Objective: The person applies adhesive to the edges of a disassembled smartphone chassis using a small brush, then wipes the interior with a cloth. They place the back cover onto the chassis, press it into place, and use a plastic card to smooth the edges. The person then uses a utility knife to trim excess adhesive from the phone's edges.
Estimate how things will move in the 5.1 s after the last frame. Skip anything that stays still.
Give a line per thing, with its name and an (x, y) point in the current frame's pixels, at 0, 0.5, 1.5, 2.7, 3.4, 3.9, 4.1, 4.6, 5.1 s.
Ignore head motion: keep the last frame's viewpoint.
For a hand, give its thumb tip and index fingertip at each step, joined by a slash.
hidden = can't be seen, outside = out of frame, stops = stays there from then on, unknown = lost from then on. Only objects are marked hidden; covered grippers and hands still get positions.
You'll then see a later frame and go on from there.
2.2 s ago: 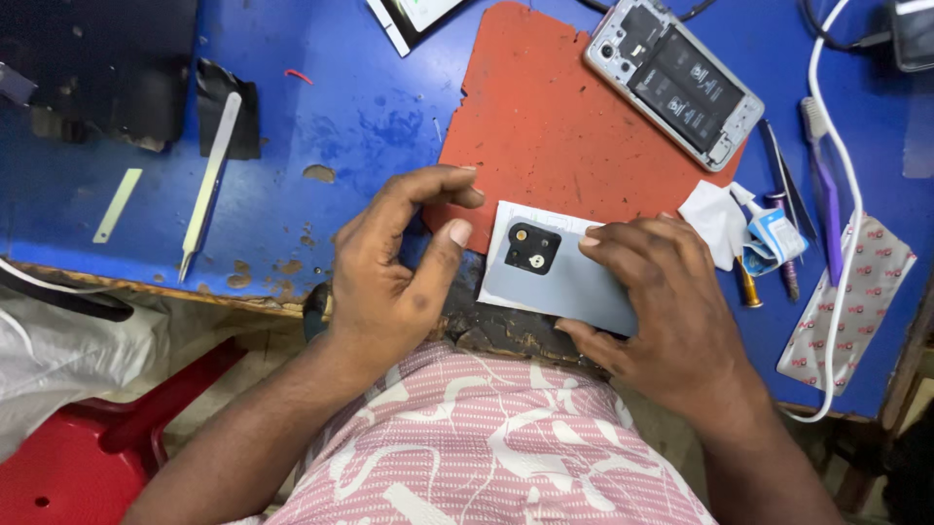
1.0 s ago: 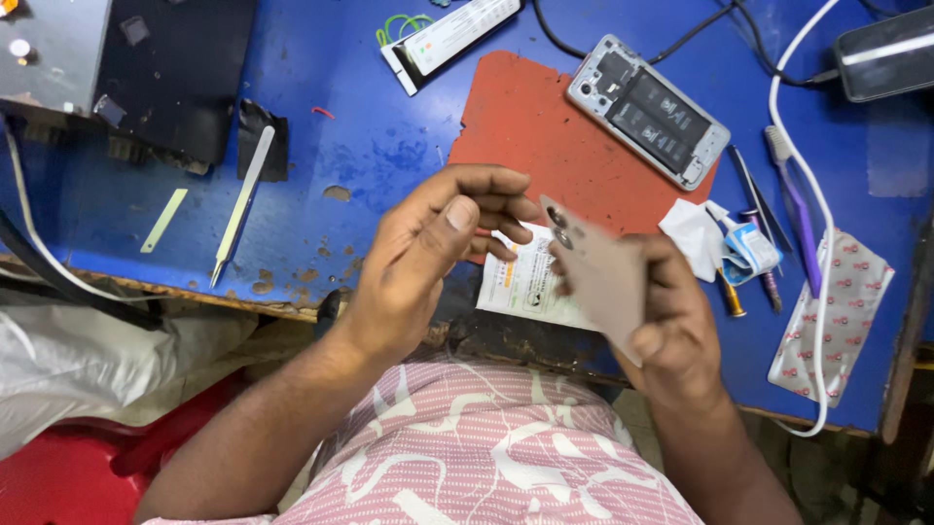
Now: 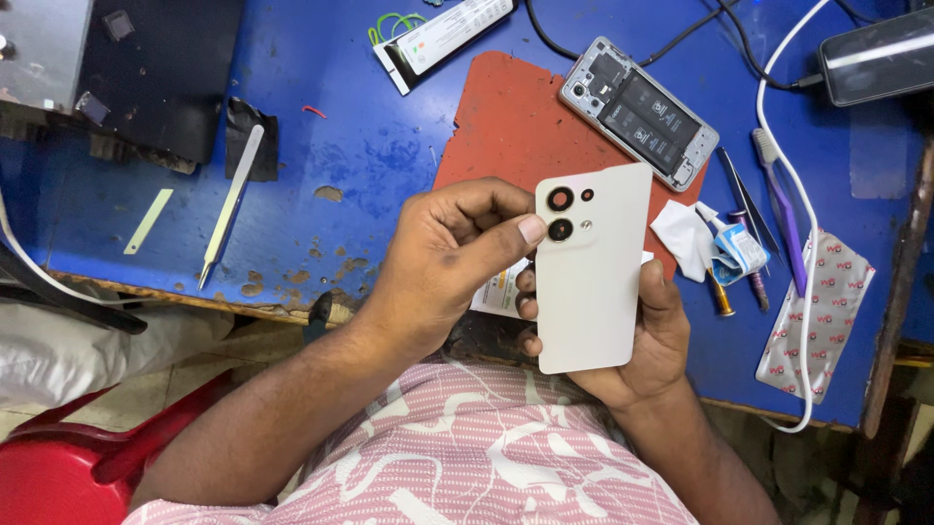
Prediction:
light blue phone back cover: (590, 270) (660, 305) (911, 170) (924, 177) (899, 189) (873, 201) stops
open smartphone chassis: (639, 114) (639, 114) (674, 90) (584, 262) (546, 185) (553, 202) (543, 205) (565, 197) (565, 197)
white printed packet: (506, 289) (506, 289) (506, 289) (506, 289) (586, 232) (578, 246) (552, 250) (633, 248) (633, 248)
blue and white glue tube: (736, 251) (736, 251) (736, 251) (736, 251) (736, 251) (775, 250) (821, 242) (586, 294) (553, 280)
small white glue cap: (705, 211) (705, 211) (705, 211) (705, 211) (705, 211) (744, 209) (772, 207) hidden hidden
left hand: (536, 223)/(549, 232) (497, 201)/(512, 182) (648, 100)/(720, 24) (588, 284)/(592, 229) (546, 257)/(597, 146) (528, 237)/(551, 175) (521, 247)/(538, 202) (559, 320)/(561, 278) (560, 290)/(562, 233)
right hand: (668, 267)/(553, 231) (715, 317)/(576, 260) (773, 219)/(902, 192) (786, 250)/(915, 223) (807, 234)/(891, 208) (743, 278)/(784, 240) (814, 264)/(830, 234) (575, 310)/(594, 251) (624, 316)/(652, 250)

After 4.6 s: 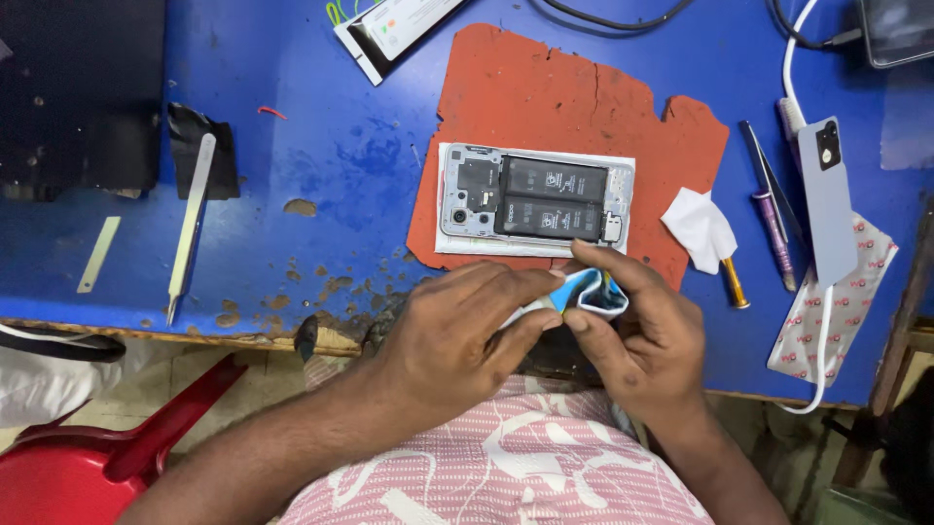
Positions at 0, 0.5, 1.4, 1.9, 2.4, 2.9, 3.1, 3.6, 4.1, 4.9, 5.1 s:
blue and white glue tube: (581, 295) (544, 282) (387, 134) stops
orange precision screwdriver: (733, 280) (733, 280) (849, 219) (751, 165) (751, 163) (751, 164) (751, 160) (747, 161) (736, 213) (711, 212) (714, 211)
left hand: (554, 323)/(554, 279) (554, 292)/(554, 231) (598, 243)/(636, 141) (596, 220)/(628, 118) (585, 218)/(628, 129) (594, 215)/(632, 122) (592, 224)/(630, 126) (596, 242)/(629, 123) (596, 242)/(629, 119) (596, 236)/(628, 124) (599, 233)/(625, 123)
right hand: (568, 311)/(585, 248) (619, 315)/(646, 245) (895, 231)/outside (738, 162)/(791, 145) (707, 153)/(749, 147) (702, 166)/(745, 146) (688, 156)/(753, 130) (693, 158)/(746, 126) (699, 218)/(768, 184) (657, 210)/(698, 178) (662, 224)/(711, 176)

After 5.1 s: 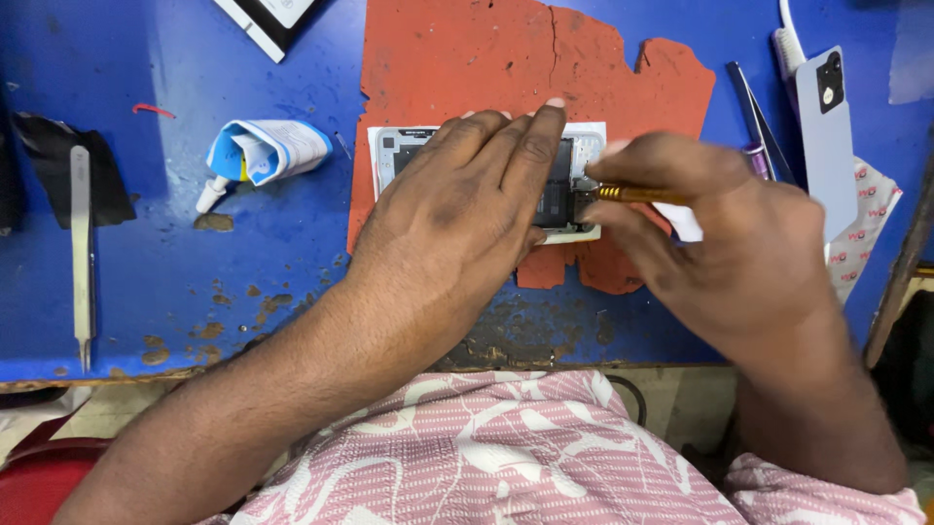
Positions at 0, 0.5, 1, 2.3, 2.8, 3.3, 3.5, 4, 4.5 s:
orange precision screwdriver: (654, 195) (677, 242) hidden (686, 121) (656, 134) (766, 110) (729, 182) (697, 195) (685, 188)
left hand: (536, 227)/(546, 103) (537, 230)/(552, 100) (527, 205)/(554, 97) (531, 210)/(530, 165) (523, 215)/(527, 173) (529, 241)/(530, 175) (533, 248)/(536, 165) stops
right hand: (601, 211)/(646, 159) (642, 242)/(704, 221) (616, 250)/(641, 230) (632, 134)/(702, 88) (608, 147)/(640, 105) (682, 118)/(783, 53) (683, 179)/(779, 143) (640, 186)/(714, 154) (615, 193)/(677, 152)

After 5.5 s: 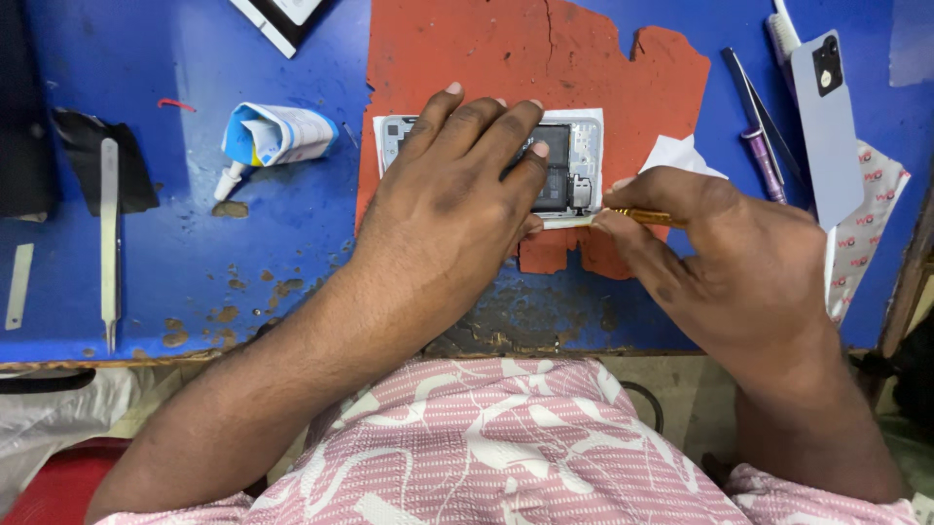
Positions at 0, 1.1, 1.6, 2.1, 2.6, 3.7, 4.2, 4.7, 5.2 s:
blue and white glue tube: (279, 134) (279, 164) (472, 244) (481, 298) (505, 275) (485, 196) (485, 187) (491, 190) (497, 187)
orange precision screwdriver: (654, 217) (658, 223) (638, 236) (638, 236) hidden hidden hidden hidden hidden
small white glue cap: (226, 184) hidden (447, 333) (448, 315) (449, 297) hidden hidden hidden hidden
left hand: (528, 233)/(533, 155) (278, 199)/(228, 144) (451, 289)/(444, 214) (474, 342)/(457, 218) (433, 318)/(417, 300) (466, 338)/(454, 330) (468, 333)/(454, 327) (429, 294)/(402, 277) (400, 287)/(389, 247)
right hand: (596, 214)/(650, 178) (675, 240)/(688, 244) (456, 261)/(460, 207) (480, 339)/(466, 270) (474, 283)/(499, 248) (493, 173)/(455, 184) (483, 161)/(449, 172) (496, 168)/(464, 179) (478, 153)/(472, 174)

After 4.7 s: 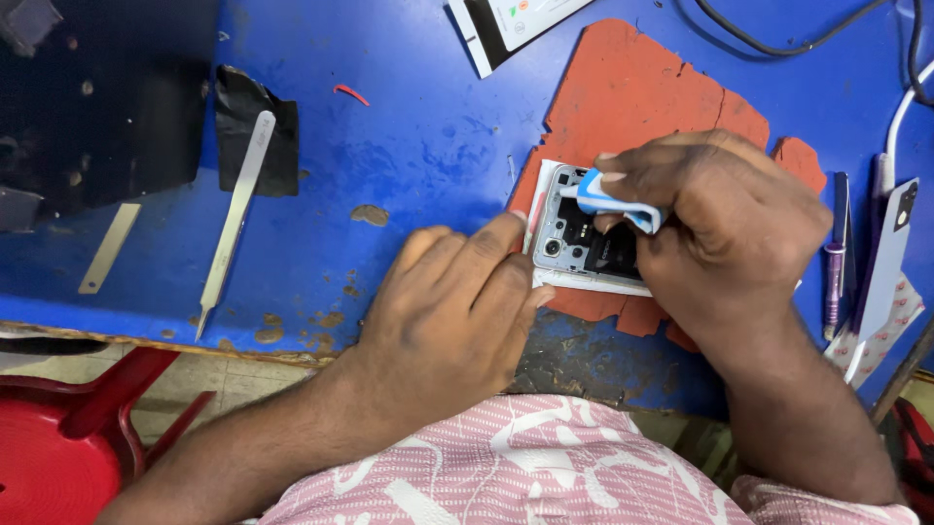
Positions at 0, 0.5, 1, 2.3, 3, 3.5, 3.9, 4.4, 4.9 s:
blue and white glue tube: (616, 200) (624, 198) (628, 186) (674, 194) (701, 206) (720, 217) (732, 224) (743, 227) (762, 229)
small white glue cap: hidden hidden hidden hidden hidden hidden (476, 242) (459, 237) (451, 232)
left hand: (544, 293)/(520, 269) (510, 278)/(516, 235) (508, 283)/(517, 240) (490, 271)/(503, 223) (479, 266)/(496, 220) (476, 257)/(498, 217) (470, 251)/(494, 210) (455, 244)/(476, 207) (450, 236)/(466, 197)
right hand: (649, 181)/(627, 186) (636, 162)/(636, 183) (650, 154)/(644, 176) (709, 170)/(691, 186) (728, 172)/(723, 204) (731, 186)/(738, 217) (751, 197)/(760, 228) (759, 204)/(772, 235) (749, 206)/(784, 234)

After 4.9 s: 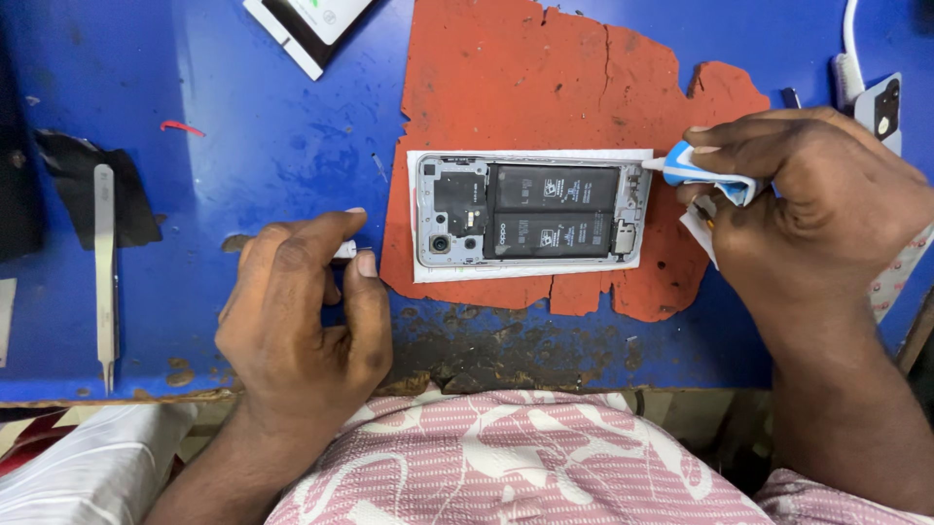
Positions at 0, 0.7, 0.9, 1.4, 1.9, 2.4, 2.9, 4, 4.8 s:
blue and white glue tube: (705, 172) (717, 187) (713, 199) (708, 223) (699, 241) (695, 257) (685, 272) (635, 269) (586, 268)
right hand: (688, 149)/(727, 175) (697, 176)/(746, 194) (684, 178)/(738, 205) (706, 183)/(727, 212) (698, 201)/(714, 227) (691, 219)/(707, 242) (698, 235)/(701, 263) (621, 253)/(644, 257) (595, 242)/(594, 253)

